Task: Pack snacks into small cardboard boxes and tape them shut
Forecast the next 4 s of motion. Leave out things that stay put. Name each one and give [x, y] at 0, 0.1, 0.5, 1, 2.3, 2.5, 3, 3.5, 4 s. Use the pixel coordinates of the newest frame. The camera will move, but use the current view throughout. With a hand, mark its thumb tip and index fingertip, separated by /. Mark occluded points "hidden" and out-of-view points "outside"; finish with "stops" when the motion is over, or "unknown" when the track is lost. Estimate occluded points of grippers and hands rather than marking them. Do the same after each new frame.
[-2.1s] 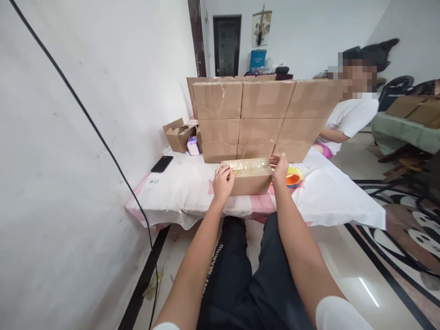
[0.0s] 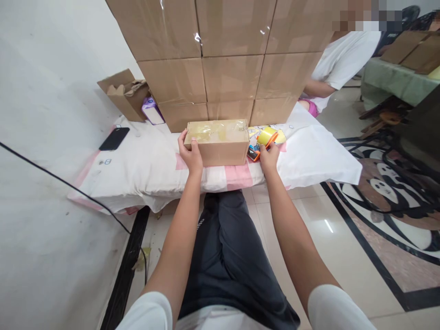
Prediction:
orange and blue tape dispenser with yellowish tape roll: [263, 142] [264, 143] [262, 144] [262, 145] [255, 152] stops
left hand: [192, 140]/[188, 132] [192, 140]/[188, 132] [191, 139]/[188, 131] [191, 139]/[188, 130] [255, 169]/[258, 166] [256, 170]/[259, 166] [261, 167]/[256, 173] [258, 165]/[258, 172] [255, 164]/[259, 171]
right hand: [261, 145]/[263, 147] [262, 144]/[264, 147] [265, 140]/[266, 147] [268, 136]/[270, 148] [262, 139]/[259, 148] stops

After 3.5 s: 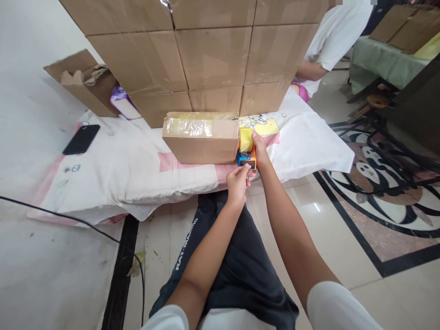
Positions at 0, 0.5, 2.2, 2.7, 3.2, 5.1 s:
left hand: [250, 161]/[251, 168] [248, 160]/[252, 167] [241, 165]/[243, 172] [243, 166]/[240, 180] [242, 163]/[241, 172] [255, 170]/[247, 180]

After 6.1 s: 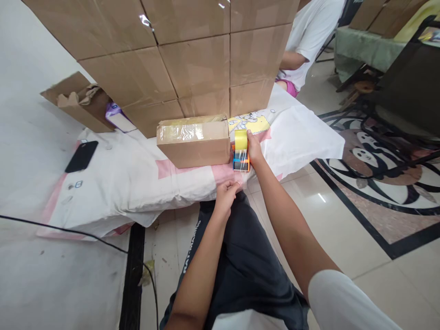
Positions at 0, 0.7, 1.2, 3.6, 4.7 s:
orange and blue tape dispenser with yellowish tape roll: [241, 150] [241, 151] [250, 161] [252, 176] hidden
left hand: [242, 181]/[237, 190] [241, 179]/[238, 188] [228, 187]/[215, 203] [239, 198]/[224, 205] [244, 195]/[227, 203]
right hand: [248, 128]/[241, 137] [238, 135]/[240, 141] [255, 143]/[252, 145] [271, 158]/[265, 160] unknown

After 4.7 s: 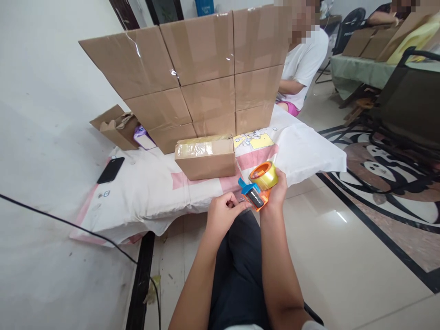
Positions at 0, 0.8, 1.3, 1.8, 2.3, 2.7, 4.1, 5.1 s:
orange and blue tape dispenser with yellowish tape roll: hidden hidden [253, 187] [251, 188] [254, 188] [253, 186] [245, 189] [257, 197]
left hand: [248, 203]/[233, 210] [242, 209]/[227, 213] [243, 207]/[228, 211] [244, 211]/[229, 211] [247, 210]/[232, 210] [248, 207]/[230, 208] [236, 205]/[222, 215] [252, 234]/[238, 237]

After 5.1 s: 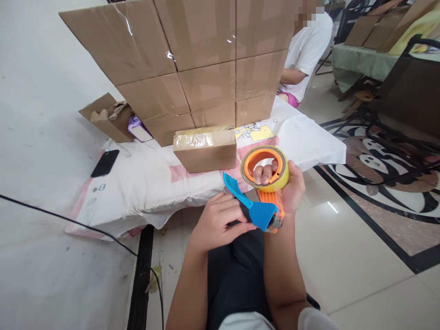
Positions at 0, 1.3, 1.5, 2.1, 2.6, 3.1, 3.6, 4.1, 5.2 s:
orange and blue tape dispenser with yellowish tape roll: [263, 188] [296, 182] [308, 183] [259, 152] [255, 151] [255, 147] stops
short strip of clear tape: hidden [258, 235] [244, 236] [221, 213] [212, 200] [223, 197] [219, 204] [211, 212] [237, 168]
left hand: [257, 225]/[242, 228] [261, 239]/[241, 249] [246, 236]/[229, 249] [220, 215]/[218, 220] [214, 203]/[210, 211] [223, 203]/[220, 210] [218, 206]/[215, 213] [210, 205]/[210, 215] [203, 198]/[205, 203]
right hand: [290, 158]/[275, 172] [339, 163]/[312, 162] [346, 166]/[325, 163] [265, 138]/[258, 144] [257, 151]/[260, 151] [232, 191]/[227, 190] [225, 198]/[224, 202] [229, 180]/[226, 185] [246, 166]/[248, 171]

